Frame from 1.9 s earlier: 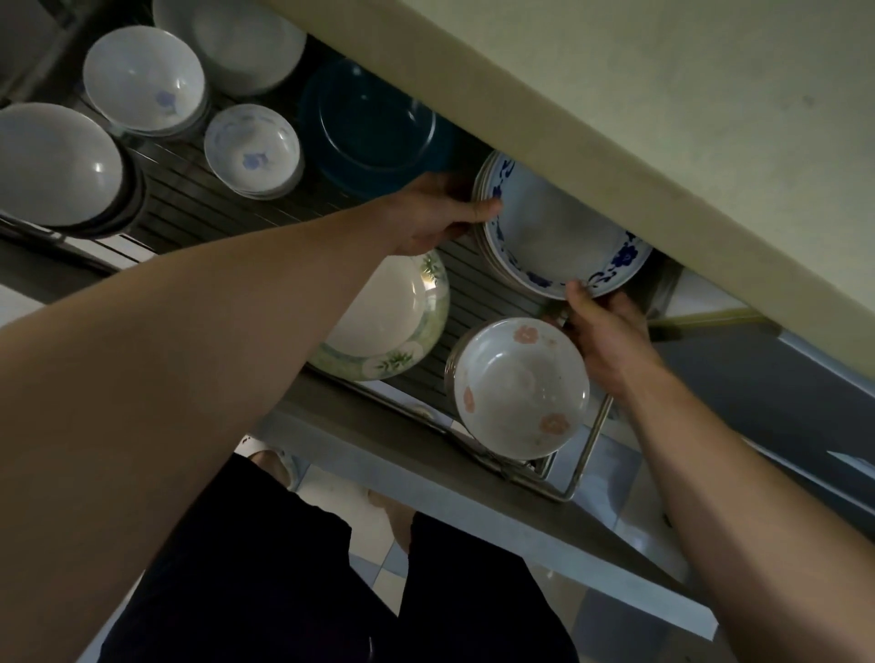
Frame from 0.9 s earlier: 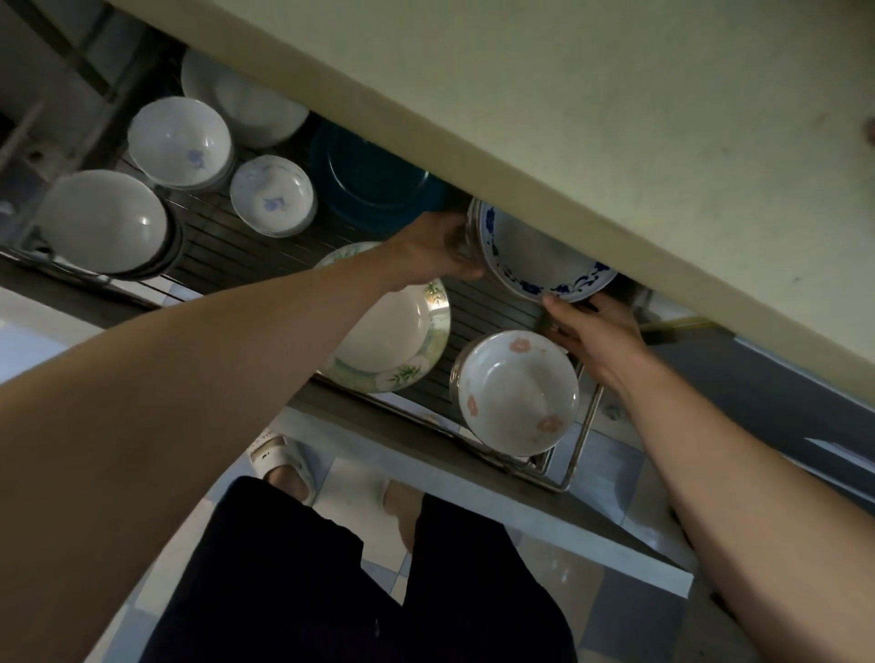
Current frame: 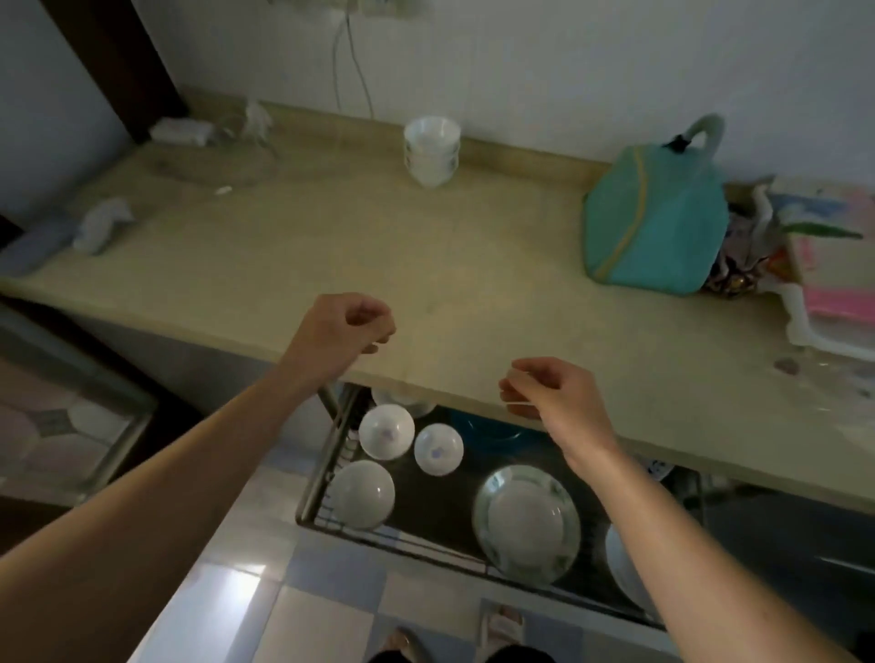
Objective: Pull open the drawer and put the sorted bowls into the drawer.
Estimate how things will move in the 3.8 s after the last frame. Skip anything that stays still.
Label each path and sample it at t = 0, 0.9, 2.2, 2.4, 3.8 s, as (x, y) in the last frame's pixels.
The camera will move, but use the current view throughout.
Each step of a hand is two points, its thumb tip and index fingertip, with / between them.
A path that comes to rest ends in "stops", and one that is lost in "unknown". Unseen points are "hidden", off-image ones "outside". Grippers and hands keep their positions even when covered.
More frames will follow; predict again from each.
stack of small white bowls with blue motif: (432, 145) (432, 145) (432, 195) (430, 212) (388, 433)
plain white bowl: (432, 176) (432, 176) (429, 236) (427, 255) hidden
left hand: (389, 321)/(390, 319) (406, 142)/(392, 157) (411, 216)/(413, 182) (409, 233)/(415, 194) (364, 374)/(384, 403)
right hand: (513, 375)/(511, 365) (465, 141)/(477, 152) (450, 206)/(446, 179) (451, 224)/(446, 198) (433, 414)/(404, 426)

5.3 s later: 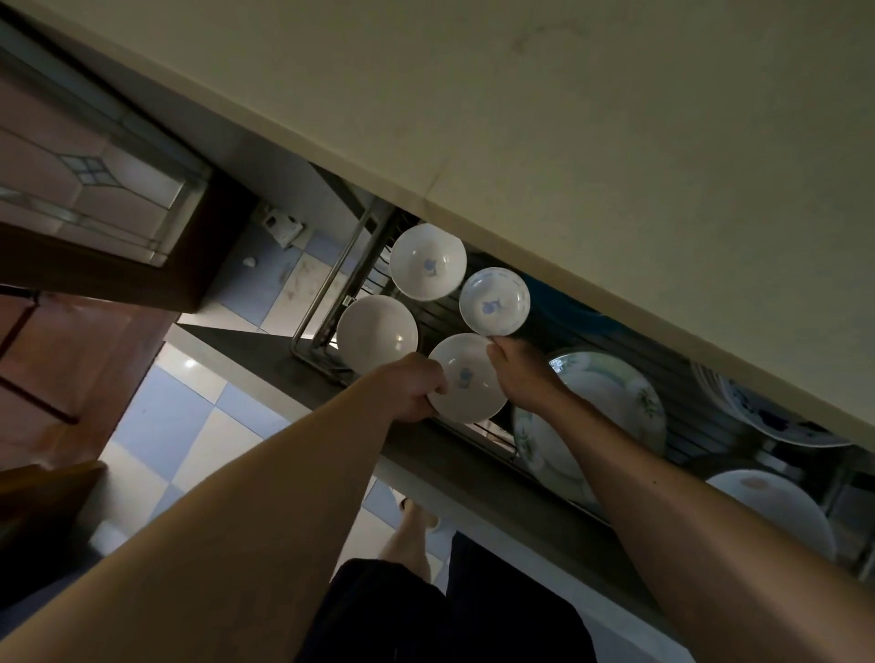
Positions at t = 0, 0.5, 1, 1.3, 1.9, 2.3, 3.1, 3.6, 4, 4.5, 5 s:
stack of small white bowls with blue motif: (466, 377) (464, 376) (467, 376) (465, 380) (470, 381) (439, 302) (425, 262) stops
right hand: (489, 344)/(483, 354) (491, 348)/(495, 350) (503, 354)/(503, 359) (497, 363)/(494, 361) (500, 364)/(500, 358) (476, 299)/(479, 292) (456, 276)/(454, 277) (455, 299)/(469, 291) (538, 378)/(542, 375) outside outside/(698, 656)

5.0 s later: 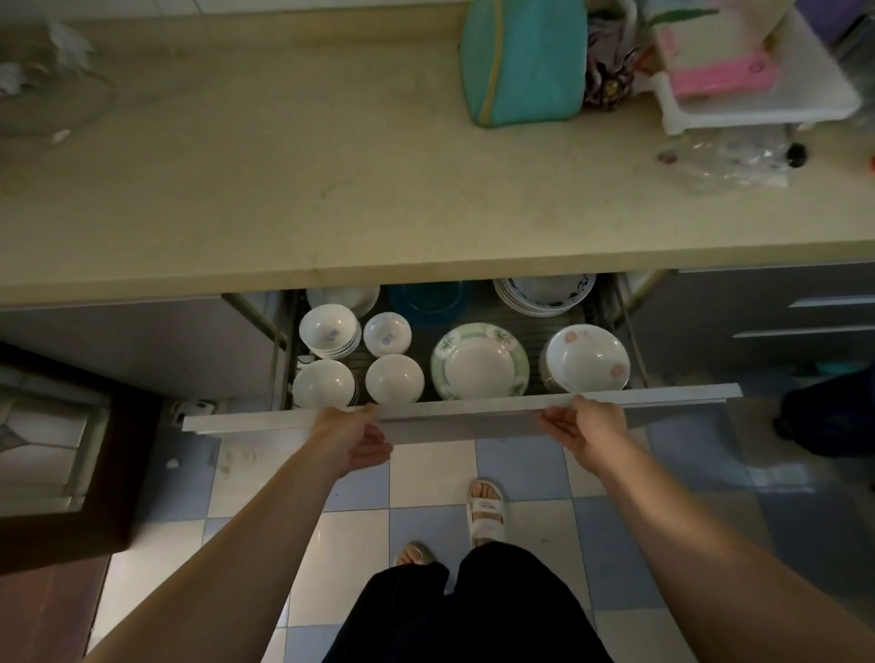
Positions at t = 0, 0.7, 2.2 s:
wire-rack dish drawer with grey front: (459, 362) (461, 332) (452, 313)
left hand: (380, 409)/(381, 432) (386, 353)/(388, 349) (361, 292)/(359, 287)
right hand: (568, 405)/(566, 398) (556, 340)/(550, 339) (536, 279)/(537, 281)

